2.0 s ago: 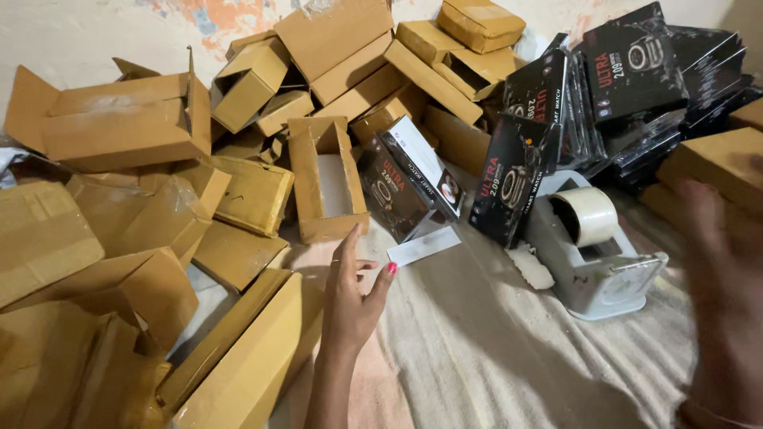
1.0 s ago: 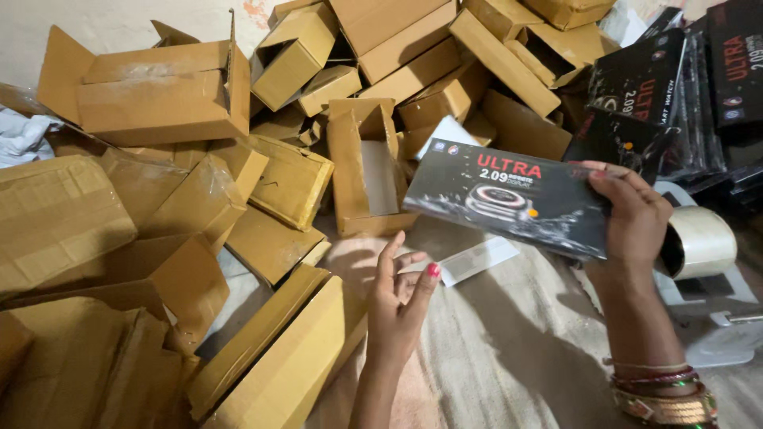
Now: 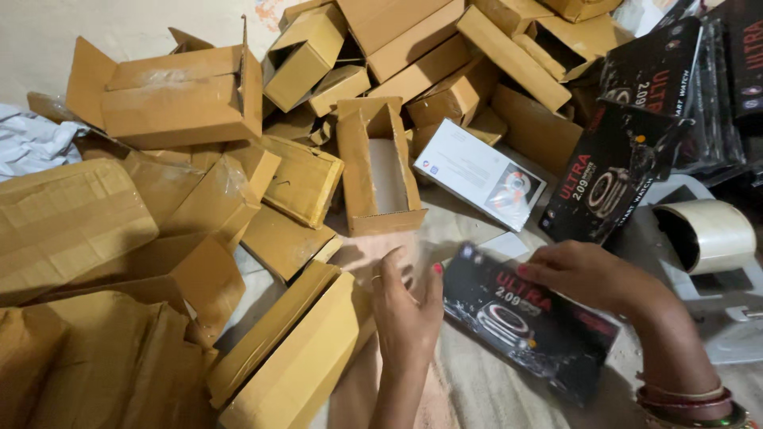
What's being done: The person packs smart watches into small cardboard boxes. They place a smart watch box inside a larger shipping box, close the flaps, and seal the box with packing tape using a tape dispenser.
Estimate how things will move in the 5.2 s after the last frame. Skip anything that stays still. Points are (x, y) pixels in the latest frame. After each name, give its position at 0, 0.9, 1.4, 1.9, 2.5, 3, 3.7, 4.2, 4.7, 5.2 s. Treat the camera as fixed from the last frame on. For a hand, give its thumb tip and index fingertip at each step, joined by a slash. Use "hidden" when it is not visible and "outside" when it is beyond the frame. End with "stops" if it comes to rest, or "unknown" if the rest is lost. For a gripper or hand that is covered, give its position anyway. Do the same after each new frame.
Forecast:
black ULTRA smart watch box: (528, 322) (559, 329) (526, 322) (559, 342) (585, 231) (590, 227) (564, 218) (557, 233) (551, 246) (550, 259)
flat brown cardboard shipping box: (513, 57) (518, 61) (477, 83) (431, 301) (480, 359) (480, 359) (389, 365) (401, 383) stops
yellowish cardboard box with a long seam: (292, 352) (292, 352) (292, 352) (292, 352) (301, 310) (299, 265) stops
left hand: (436, 265)/(407, 251) (536, 40)/(503, 67) (465, 98)/(453, 97) (414, 332)/(386, 297) (339, 369)/(320, 315) (353, 279)/(310, 236) (472, 361)/(445, 286) (488, 370)/(469, 337) (494, 370)/(444, 312) (501, 377)/(443, 300)
right hand: (518, 271)/(534, 281) (523, 311)/(530, 277) (527, 333)/(519, 276) (514, 285)/(507, 273) (572, 215)/(600, 213) (575, 211)/(602, 203) (583, 205)/(632, 169) (578, 215)/(616, 174) (572, 214)/(608, 183) (568, 238)/(603, 204)

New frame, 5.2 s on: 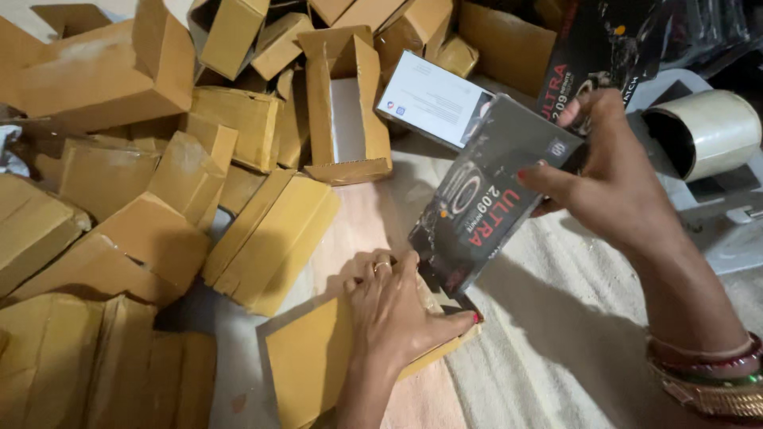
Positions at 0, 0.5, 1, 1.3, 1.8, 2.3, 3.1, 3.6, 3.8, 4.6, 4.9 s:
black ULTRA smart watch box: (495, 197) (502, 211) (492, 238) (472, 195) (387, 250) (404, 267) (378, 262) (391, 275) (387, 275) hidden hidden
flat brown cardboard shipping box: (364, 343) (360, 343) (355, 344) (343, 327) (334, 323) (352, 332) (377, 305) (390, 321) (382, 321) (387, 341) (376, 350)
left hand: (473, 323)/(412, 252) (472, 332)/(399, 249) (440, 367)/(401, 240) (444, 303)/(359, 191) (440, 303)/(317, 196) (471, 322)/(326, 240) (471, 304)/(365, 252) (474, 301)/(322, 245) (467, 318)/(300, 243) (355, 278)/(350, 227) (346, 304)/(352, 257)
right hand: (529, 166)/(566, 120) (551, 207)/(567, 176) (536, 210)/(553, 194) (520, 183)/(532, 138) (433, 276)/(423, 235) (445, 281)/(436, 248) (416, 313)/(410, 275) (467, 280)/(452, 152) (463, 280)/(439, 196) (438, 304)/(421, 264) (424, 335)/(412, 286)

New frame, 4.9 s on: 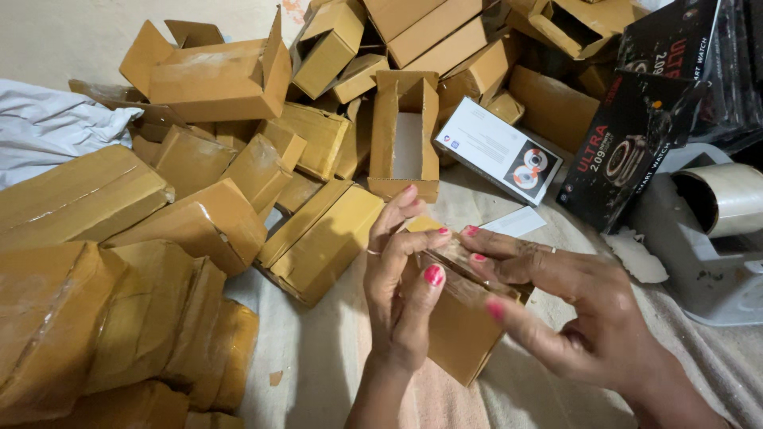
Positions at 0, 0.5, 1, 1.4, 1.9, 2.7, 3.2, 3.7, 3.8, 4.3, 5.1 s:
flat brown cardboard shipping box: (465, 304) (466, 316) (464, 330) (466, 334) (461, 326) (434, 332) (445, 318) (442, 319) (445, 319) (456, 329) (464, 302)
strip of clear packing tape: hidden hidden hidden outside outside (460, 259) (446, 256) (448, 262) (452, 262) (458, 261) (479, 236)
left hand: (438, 274)/(444, 242) (475, 284)/(475, 251) (474, 281)/(468, 256) (473, 273)/(453, 252) (465, 269)/(442, 251) (448, 266)/(450, 248) (455, 255)/(434, 246) (436, 250)/(430, 236) (440, 254)/(435, 243) (443, 258)/(439, 255) (468, 300)/(441, 274)
right hand: (492, 310)/(486, 271) (501, 306)/(498, 276) outside outside outside (488, 281)/(478, 258) (498, 271)/(538, 157) (468, 273)/(458, 242) (470, 268)/(460, 242) (475, 269)/(466, 251) (516, 238)/(496, 213)

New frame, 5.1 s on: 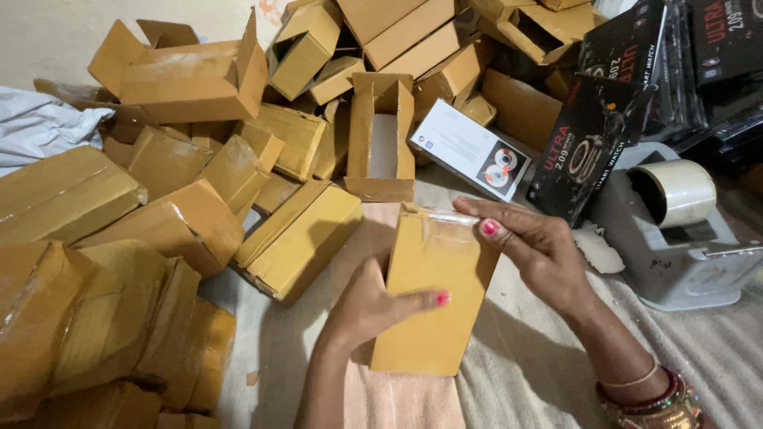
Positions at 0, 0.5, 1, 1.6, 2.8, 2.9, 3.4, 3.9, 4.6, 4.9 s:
flat brown cardboard shipping box: (435, 290) (444, 248) (459, 286) (459, 288) outside outside hidden hidden hidden hidden
strip of clear packing tape: (449, 229) (422, 265) (402, 291) hidden hidden hidden hidden hidden hidden hidden
black ULTRA smart watch box (lid): (584, 149) (584, 149) (584, 149) (584, 149) (584, 149) (584, 149) (584, 149) (568, 137) (467, 264) (458, 260)
left hand: (440, 289)/(416, 267) (459, 294)/(441, 219) (385, 235)/(386, 225) (428, 263)/(411, 241) (382, 248)/(379, 240) (385, 250)/(381, 241) (393, 250)/(392, 243) (404, 249)/(407, 244) (399, 244)/(414, 250) (412, 250)/(419, 253)
right hand: (484, 229)/(465, 206) (540, 191)/(514, 177) (493, 223)/(493, 210) (430, 275)/(430, 238) (689, 184)/outside (686, 173)/(754, 106) (492, 195)/(499, 170) (556, 161)/(602, 112) (466, 247)/(482, 203) (443, 302)/(464, 224)

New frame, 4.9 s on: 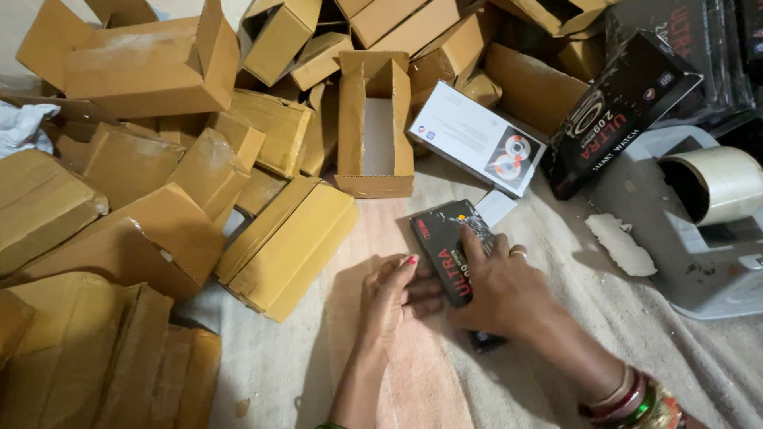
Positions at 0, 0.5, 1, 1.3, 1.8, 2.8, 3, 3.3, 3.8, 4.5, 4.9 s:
black ULTRA smart watch box (lid): (467, 272) (448, 266) (456, 262) (475, 243) (511, 247) (535, 234) (535, 234) (535, 234) (535, 234) (494, 252) (442, 279)
white tray with watch, orange strap and charger: hidden (444, 273) (436, 278) (448, 278) (449, 280) (403, 269) (404, 269) (411, 272) (448, 289) (449, 288) (436, 303)
white paper sleeve: hidden hidden hidden (483, 269) (486, 276) (476, 273) (475, 273) (498, 267) (447, 278) (463, 276) hidden
left hand: (414, 260)/(420, 261) (418, 261)/(428, 240) (412, 265)/(429, 261) (406, 266)/(421, 262) (415, 269)/(425, 276) (371, 264)/(376, 256) (373, 266)/(381, 258) (378, 266)/(386, 257) (412, 272)/(416, 274) (404, 266)/(421, 272) (397, 265)/(420, 273)
right hand: (451, 321)/(473, 227) (457, 298)/(428, 236) (458, 275)/(444, 230) (483, 247)/(466, 219) (497, 243)/(503, 211) (486, 298)/(502, 270) (482, 304)/(494, 266) (503, 250)/(507, 229) (475, 261)/(488, 241) (487, 277)/(515, 230) (427, 318)/(462, 250)

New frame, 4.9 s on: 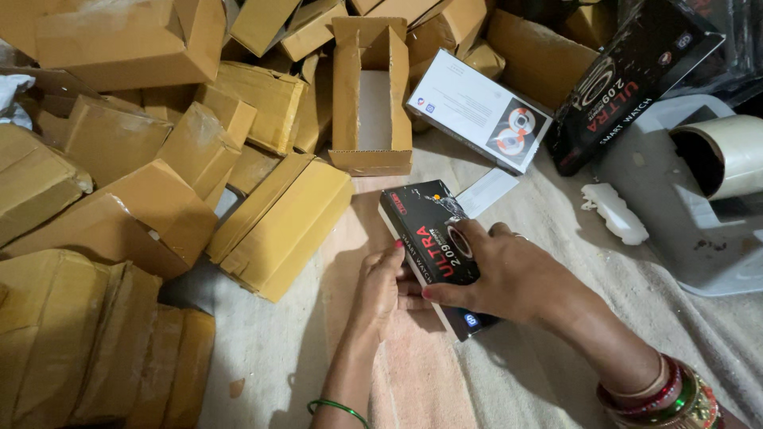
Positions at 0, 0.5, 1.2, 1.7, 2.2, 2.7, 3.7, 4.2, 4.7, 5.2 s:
black ULTRA smart watch box (lid): (444, 256) (442, 283) (471, 252) (522, 169) (516, 247) (567, 274) (562, 174) (653, 102) (600, 132) (580, 149)
flat brown cardboard shipping box: hidden hidden hidden outside outside outside (424, 267) (424, 272) (410, 282) (401, 283)
left hand: (397, 242)/(420, 251) (390, 237)/(384, 234) (382, 225)/(389, 229) (415, 247)/(417, 242) (510, 105)/(505, 104) outside (504, 197)/(521, 136) (510, 239)/(500, 221) (522, 268)/(483, 209) (519, 271)/(462, 208)
right hand: (428, 296)/(464, 226) (453, 341)/(439, 232) (479, 239)/(481, 235) (540, 159)/(538, 154) (501, 220)/(515, 209) (525, 223)/(532, 208) (570, 164)/(576, 158) (656, 120)/(690, 113) (603, 134)/(623, 122) (579, 178)/(579, 165)

